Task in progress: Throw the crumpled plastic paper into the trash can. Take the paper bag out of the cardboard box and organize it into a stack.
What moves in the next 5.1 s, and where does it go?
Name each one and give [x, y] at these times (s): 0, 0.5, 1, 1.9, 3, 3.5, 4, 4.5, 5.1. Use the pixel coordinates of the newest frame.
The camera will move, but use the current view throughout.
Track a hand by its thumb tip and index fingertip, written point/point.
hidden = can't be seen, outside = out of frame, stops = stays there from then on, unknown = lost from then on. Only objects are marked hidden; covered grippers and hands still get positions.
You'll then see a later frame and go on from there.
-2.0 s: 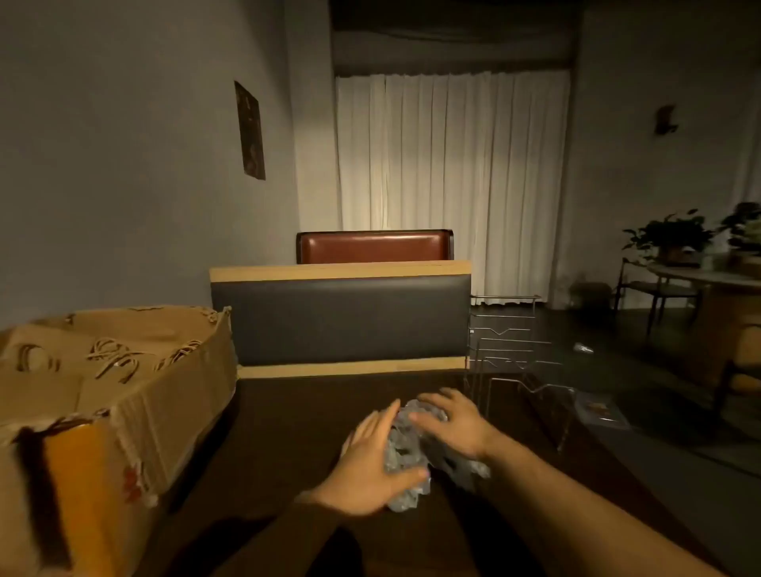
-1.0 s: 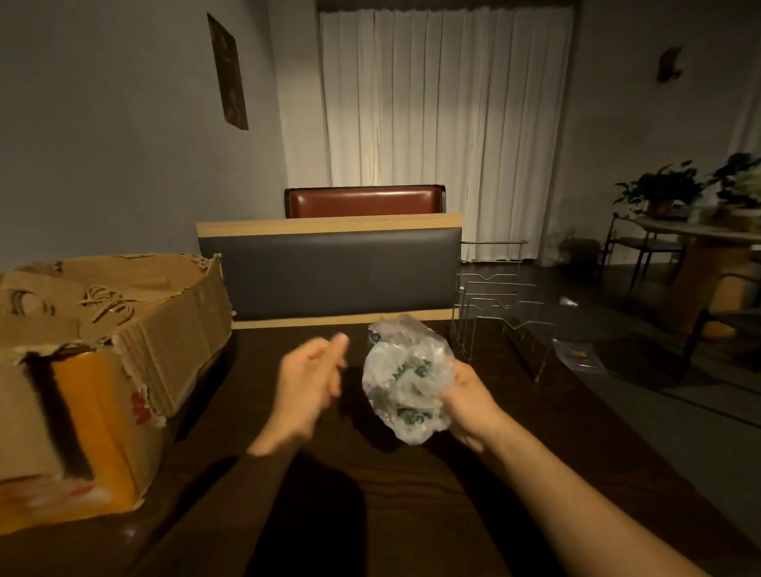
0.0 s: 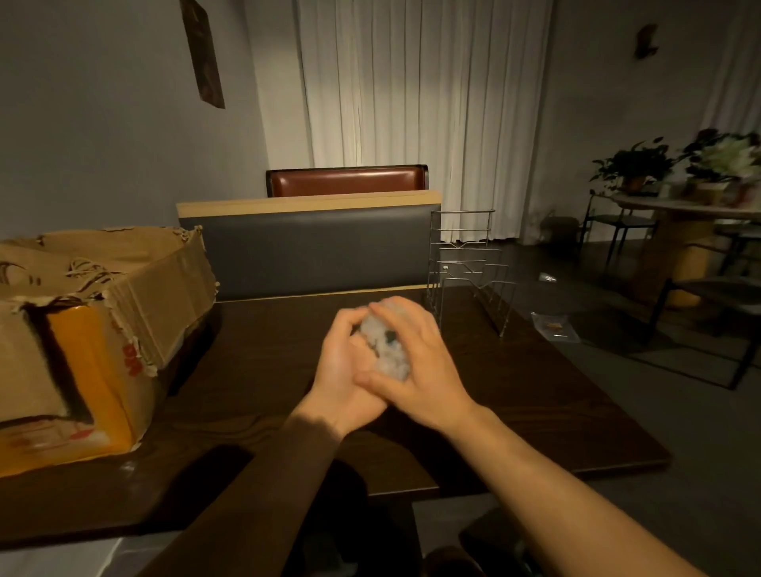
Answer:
crumpled clear plastic wrapper: [385, 346] [387, 366] [394, 337] hidden [574, 544] [614, 561] outside hidden hidden
left hand: [393, 304]/[418, 302] [373, 308]/[419, 325] [399, 302]/[419, 323] [661, 345]/[690, 348] [584, 493]/[581, 533] [637, 508]/[619, 521] [752, 425]/[746, 416] [327, 244]/[330, 213] outside
right hand: [351, 373]/[367, 305] [383, 331]/[390, 338] [394, 336]/[384, 306] [689, 343]/[655, 371] [664, 549]/[650, 544] [686, 541]/[666, 533] outside [326, 227]/[312, 207] [102, 260]/[94, 265]

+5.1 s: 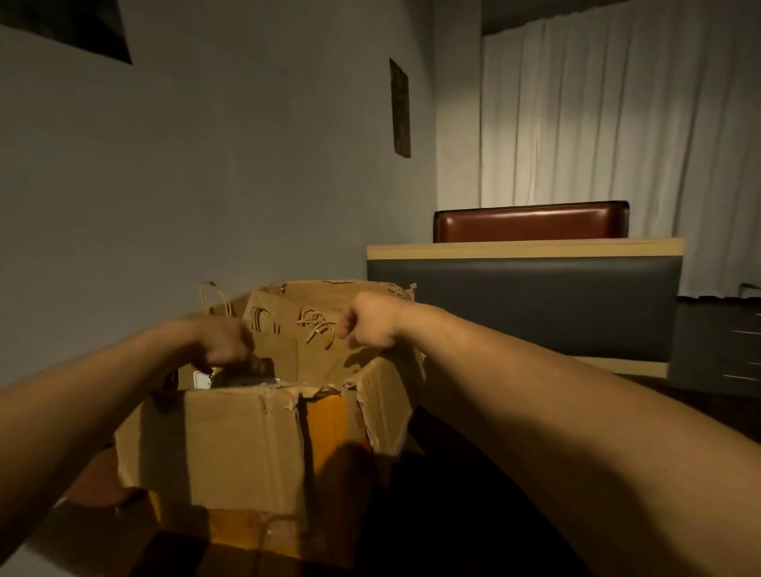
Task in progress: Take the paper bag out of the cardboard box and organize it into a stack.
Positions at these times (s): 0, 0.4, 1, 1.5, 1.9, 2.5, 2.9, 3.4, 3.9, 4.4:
stack of narrow brown paper bags: [285, 351] [281, 368] [299, 365] [306, 372] [307, 363] [303, 356] [293, 351] [290, 342] [325, 201] [551, 376]
left hand: [250, 362]/[248, 356] [255, 381]/[240, 378] [249, 374]/[248, 368] [269, 402]/[264, 399] [294, 367]/[279, 370] [290, 379]/[289, 370] [274, 352]/[283, 347] [276, 348]/[287, 336] [321, 182]/[312, 190] [504, 333]/[526, 342]
right hand: [348, 338]/[338, 340] [334, 368]/[333, 367] [350, 361]/[354, 364] [335, 367]/[341, 371] [330, 372]/[330, 361] [336, 361]/[340, 364] [326, 358]/[330, 349] [317, 351]/[306, 325] [351, 216]/[379, 193] [584, 366]/[566, 361]

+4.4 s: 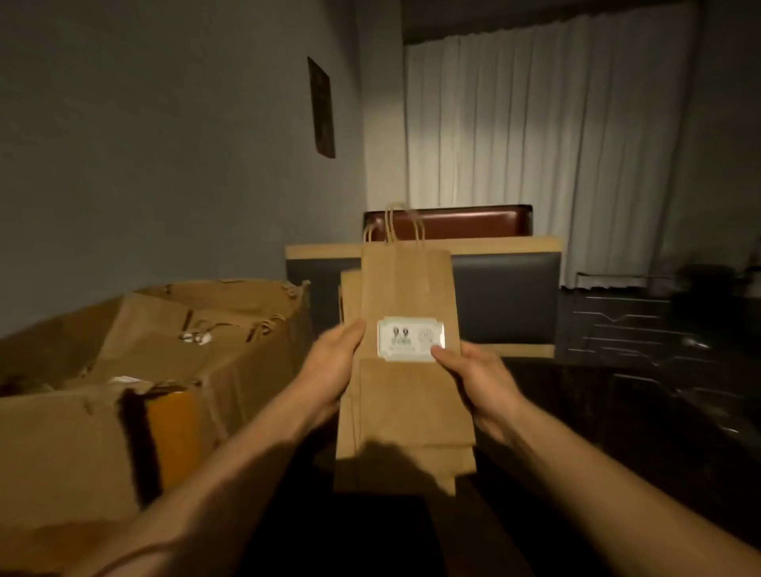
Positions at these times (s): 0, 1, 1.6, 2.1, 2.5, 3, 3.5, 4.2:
stack of narrow brown paper bags: [407, 363] [449, 457] [477, 451] [481, 438] [482, 434] [473, 369] [460, 381] [513, 419]
left hand: [364, 326]/[385, 334] [408, 419]/[412, 413] [406, 414]/[419, 417] [415, 415]/[430, 420] [426, 428]/[415, 397] [460, 430]/[440, 400] [452, 451]/[438, 411] [469, 479]/[485, 442]
right hand: [434, 352]/[422, 348] [545, 412]/[535, 406] [540, 424]/[532, 415] [523, 430]/[511, 418] [527, 418]/[520, 404] [486, 423]/[491, 387] [482, 460]/[481, 418] [541, 441]/[544, 402]

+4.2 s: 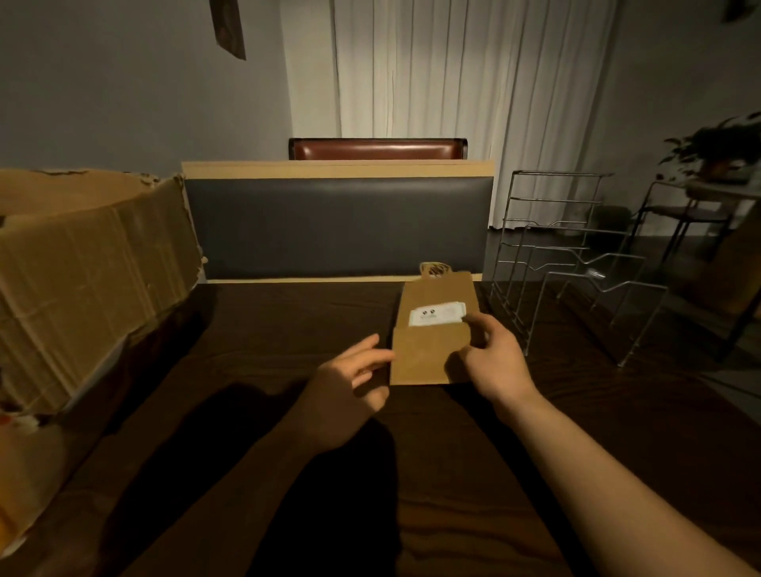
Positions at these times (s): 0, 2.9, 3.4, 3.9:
pair of narrow brown paper bags: hidden hidden outside [8, 253]

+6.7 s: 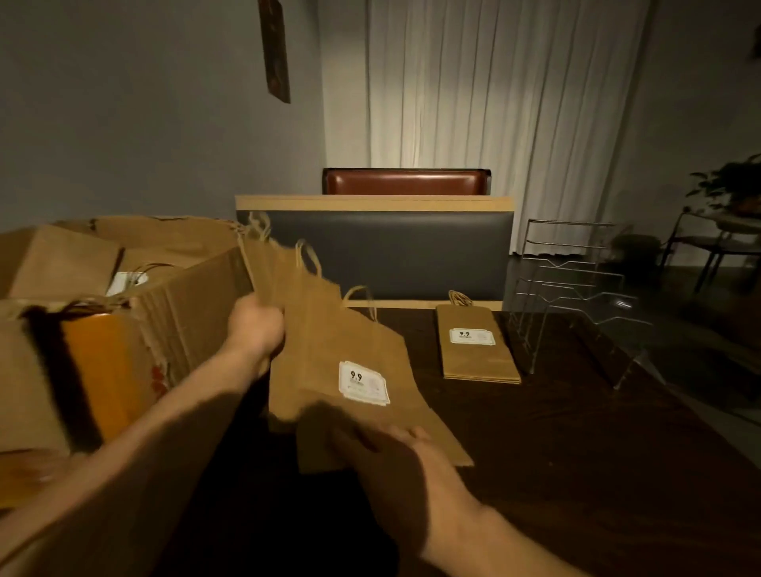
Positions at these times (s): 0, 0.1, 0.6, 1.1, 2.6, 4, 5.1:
wide brown paper bag with label: [369, 393] [364, 414] [337, 415] stops
pair of narrow brown paper bags: [291, 315] [289, 293] [335, 325] [406, 392] [435, 285] [465, 329] hidden
loose bunch of brown paper bags: hidden hidden hidden hidden hidden [171, 263] [100, 308]
left hand: [283, 303]/[289, 296] [267, 269]/[272, 262] [297, 296]/[303, 283] [354, 355]/[356, 366] [367, 376]/[364, 348] [380, 374]/[388, 382] [38, 347]/[43, 338]
right hand: [340, 488]/[323, 444] [317, 542]/[324, 511] [383, 477]/[370, 455] [455, 371]/[445, 365] [463, 319]/[465, 280] [430, 348]/[461, 330] [144, 303]/[118, 278]

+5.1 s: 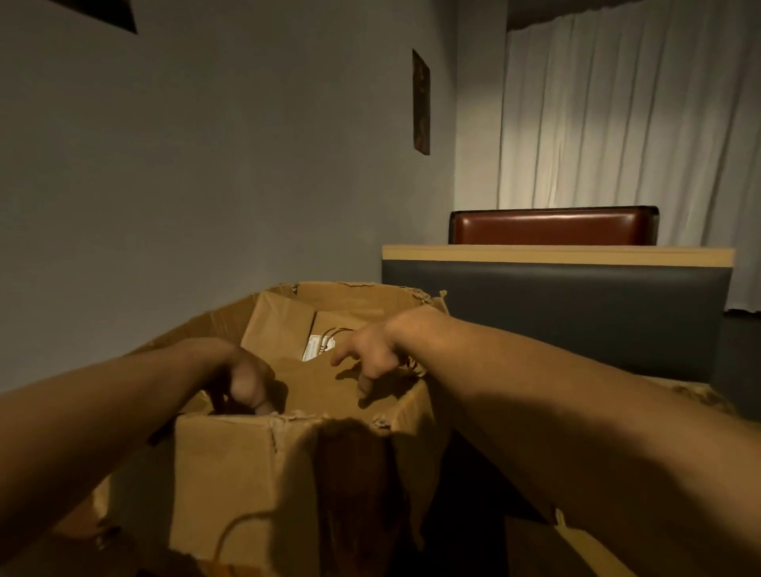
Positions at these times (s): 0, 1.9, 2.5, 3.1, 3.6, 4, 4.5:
loose bunch of brown paper bags: [312, 383] [315, 382] [324, 374] [279, 330] [256, 178] [419, 185] [631, 489]
left hand: [268, 424]/[265, 407] [267, 357]/[267, 342] [298, 328]/[292, 326] [265, 293]/[270, 297] [190, 129]/[191, 119] [331, 201]/[338, 176] [540, 531]/[532, 495]
right hand: [360, 392]/[332, 357] [391, 383]/[397, 385] [388, 361]/[389, 366] [335, 306]/[344, 288] [380, 249]/[358, 226] [525, 221]/[558, 196] outside

